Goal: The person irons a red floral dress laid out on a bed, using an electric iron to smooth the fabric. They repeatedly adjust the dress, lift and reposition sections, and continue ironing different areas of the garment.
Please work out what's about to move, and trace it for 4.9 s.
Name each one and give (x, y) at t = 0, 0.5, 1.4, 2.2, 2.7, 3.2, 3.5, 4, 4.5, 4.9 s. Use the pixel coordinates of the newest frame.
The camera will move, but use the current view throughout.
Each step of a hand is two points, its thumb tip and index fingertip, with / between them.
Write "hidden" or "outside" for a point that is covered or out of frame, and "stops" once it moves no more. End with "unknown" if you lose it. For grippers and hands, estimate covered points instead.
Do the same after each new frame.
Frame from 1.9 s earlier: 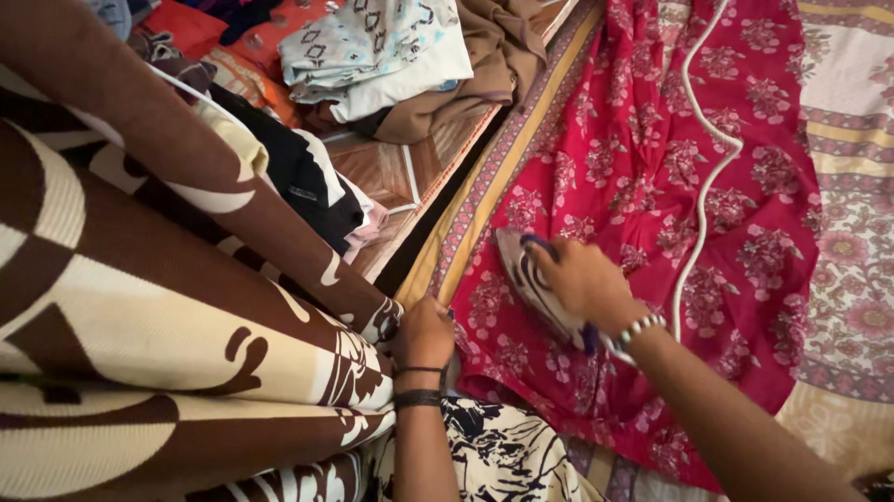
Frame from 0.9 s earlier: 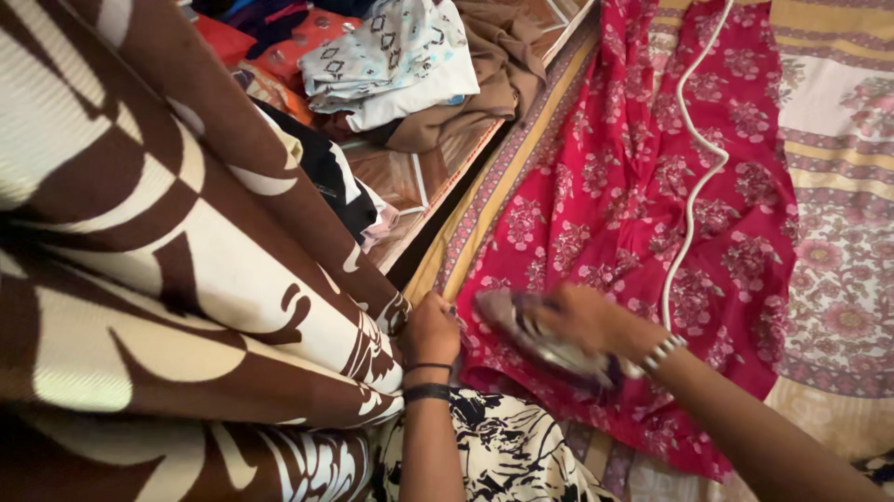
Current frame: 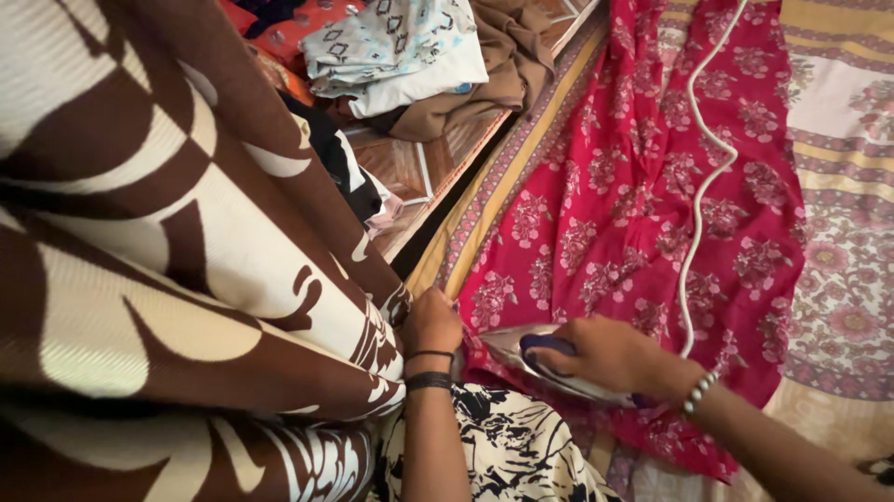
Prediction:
white and blue electric iron: (556, 367) (534, 279) (556, 363) (612, 335) (608, 278) (598, 302) (591, 251) (583, 251) (579, 319) (569, 212)
red floral garment: (648, 244) (645, 233) (651, 244) (644, 224) (647, 227) (640, 220) (640, 214) (643, 210) (648, 208) (648, 216)
left hand: (448, 306)/(447, 302) (447, 303)/(443, 300) (471, 304)/(452, 313) (492, 274)/(464, 266) (475, 253)/(472, 252) (469, 249)/(470, 253) (470, 247)/(470, 250) (476, 250)/(475, 252) (477, 270)/(475, 262) (472, 261)/(473, 257)
right hand: (538, 352)/(557, 358) (518, 236)/(543, 272) (529, 337)/(547, 364) (621, 308)/(617, 317) (615, 251)/(617, 228) (601, 279)/(590, 255) (591, 222)/(587, 204) (584, 224)/(574, 204) (586, 316)/(558, 288) (568, 178)/(569, 161)

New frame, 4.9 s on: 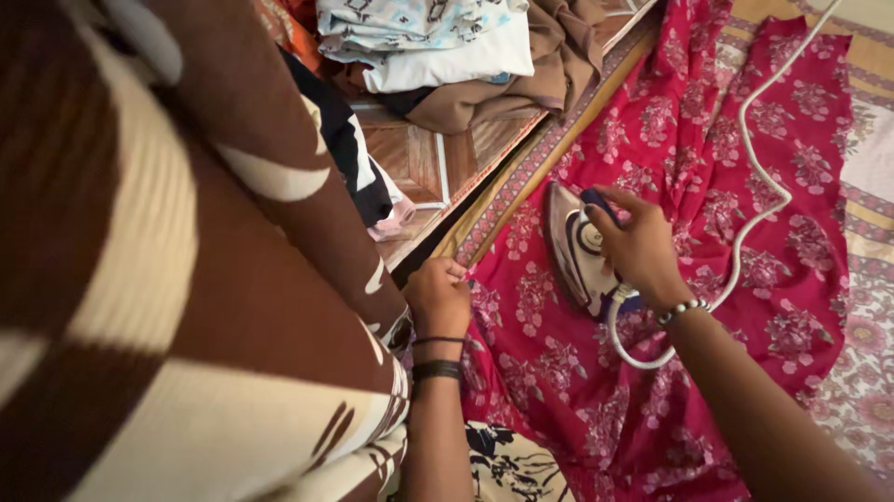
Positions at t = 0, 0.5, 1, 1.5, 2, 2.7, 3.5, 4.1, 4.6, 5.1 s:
white and blue electric iron: (583, 248) (569, 379) (580, 368) (631, 373) (731, 440) (735, 464) (710, 486) outside (741, 474) (722, 467)
red floral garment: (670, 272) (664, 275) (657, 277) (665, 283) (670, 292) (683, 305) (685, 309) (669, 307) (670, 311) (674, 319)
left hand: (458, 278)/(461, 274) (455, 278)/(460, 274) (461, 309)/(454, 298) (453, 338)/(449, 308) (448, 341)/(448, 314) (570, 387)/(564, 378) (565, 379)/(558, 379) (525, 357)/(521, 352) (530, 360)/(531, 353) (556, 373)/(572, 368)
right hand: (591, 210)/(595, 188) (580, 364)/(576, 337) (576, 338)/(570, 330) (631, 345)/(636, 344) (737, 410)/(753, 428) (745, 432)/(755, 433) (724, 457)/(725, 476) outside/(743, 478) (742, 441)/(772, 462) (733, 435)/(754, 471)

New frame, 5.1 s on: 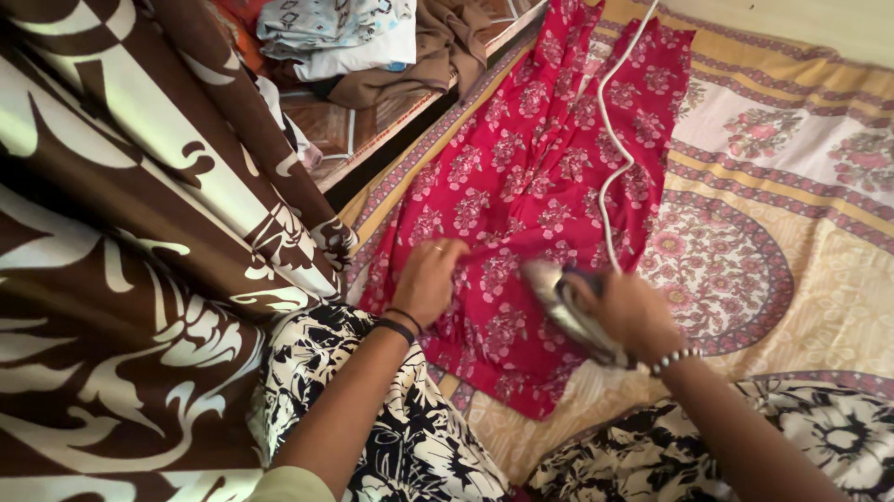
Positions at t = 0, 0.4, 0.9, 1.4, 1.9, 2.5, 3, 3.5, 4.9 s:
white and blue electric iron: (573, 312) (564, 371) (584, 293) (580, 280) (578, 300) (601, 314) (588, 283) (544, 281) (538, 251)
left hand: (453, 260)/(463, 254) (458, 290)/(466, 283) (473, 317)/(471, 294) (464, 304)/(472, 299) (458, 291)/(468, 288) (467, 307)/(478, 305) (496, 329)/(487, 334) (481, 319)/(475, 315) (470, 247)/(464, 247)
right hand: (572, 282)/(599, 317) (562, 367)/(577, 356) (582, 262)/(595, 282) (579, 245)/(596, 248) (570, 266)/(596, 280) (617, 301)/(633, 301) (605, 280)/(619, 274) (551, 265)/(571, 264) (546, 233)/(563, 243)

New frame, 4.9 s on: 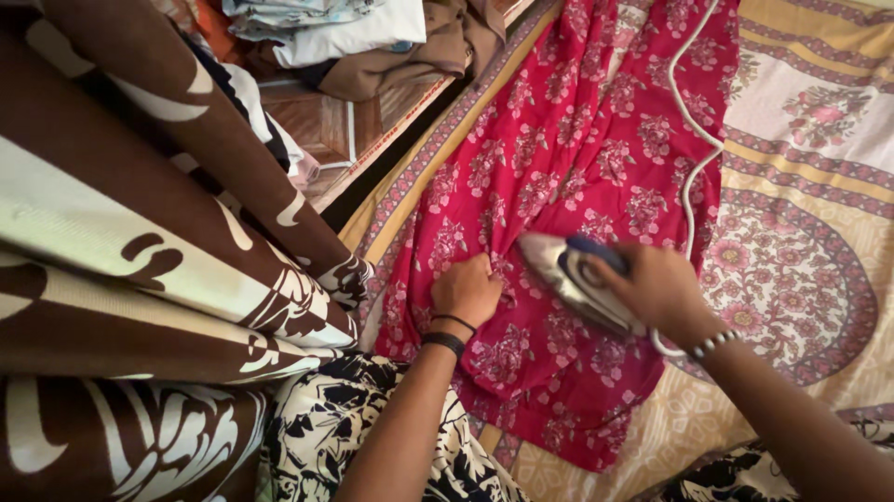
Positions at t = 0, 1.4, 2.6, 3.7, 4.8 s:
white and blue electric iron: (580, 283) (610, 339) (661, 264) (627, 251) (619, 295)
left hand: (495, 275)/(487, 274) (491, 279)/(485, 281) (503, 276)/(484, 281) (522, 256)/(538, 251) (519, 249)/(515, 246)
right hand: (590, 264)/(608, 271) (619, 336)/(632, 329) (665, 236)/(680, 259) (633, 237)/(646, 252) (629, 293)/(649, 301)

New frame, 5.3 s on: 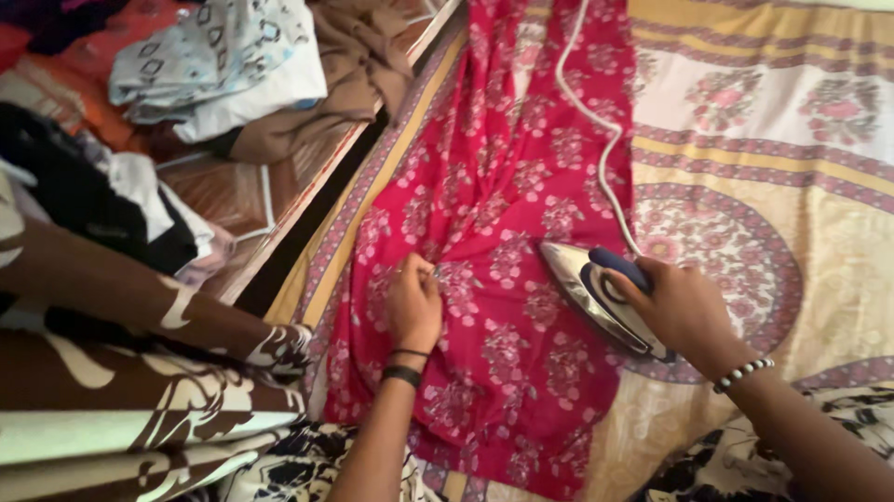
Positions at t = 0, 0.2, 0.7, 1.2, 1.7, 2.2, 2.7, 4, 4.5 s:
white and blue electric iron: (606, 298) (649, 285) (723, 202) (738, 197) (758, 239) (761, 270) stops
red floral garment: (486, 251) (498, 249) (506, 241) (504, 245) (495, 242) (491, 244) (481, 258) (514, 249) (534, 250)
left hand: (432, 275)/(427, 270) (432, 270)/(429, 265) (464, 271)/(448, 245) (456, 288)/(450, 257) (371, 330)/(323, 313) (372, 352)/(320, 336) (346, 348)/(309, 335) (424, 361)/(369, 305) (534, 457)/(496, 369)
right hand: (609, 277)/(639, 284) (656, 263)/(679, 278) (753, 171)/(766, 202) (688, 213)/(712, 220) (685, 268)/(708, 246) (653, 311)/(674, 268) (586, 362)/(618, 386) (556, 368)/(571, 322) (576, 370)/(567, 343)

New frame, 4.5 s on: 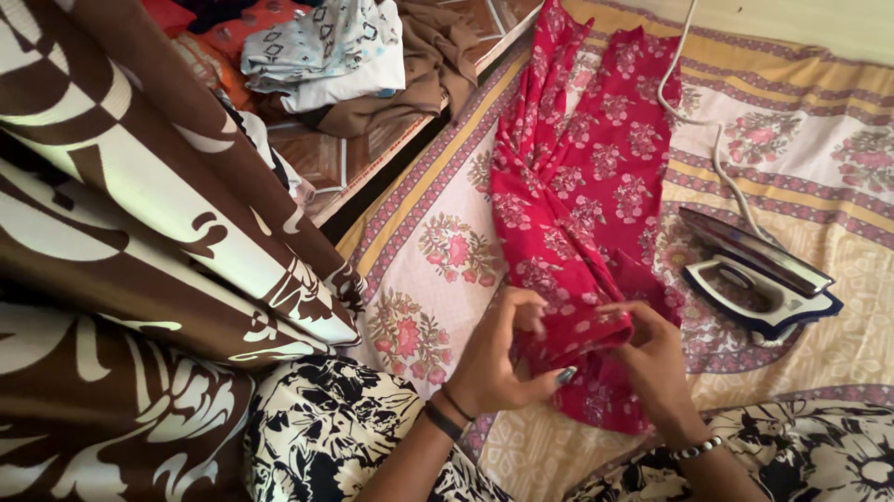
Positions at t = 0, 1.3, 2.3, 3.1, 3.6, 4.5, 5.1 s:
red floral garment: (584, 223) outside outside outside outside (538, 172) (562, 202)
left hand: (562, 373)/(542, 301) (425, 10)/(428, 11) outside outside outside (433, 310)/(450, 274) (466, 351)/(466, 320)
right hand: (600, 337)/(596, 313) outside unknown

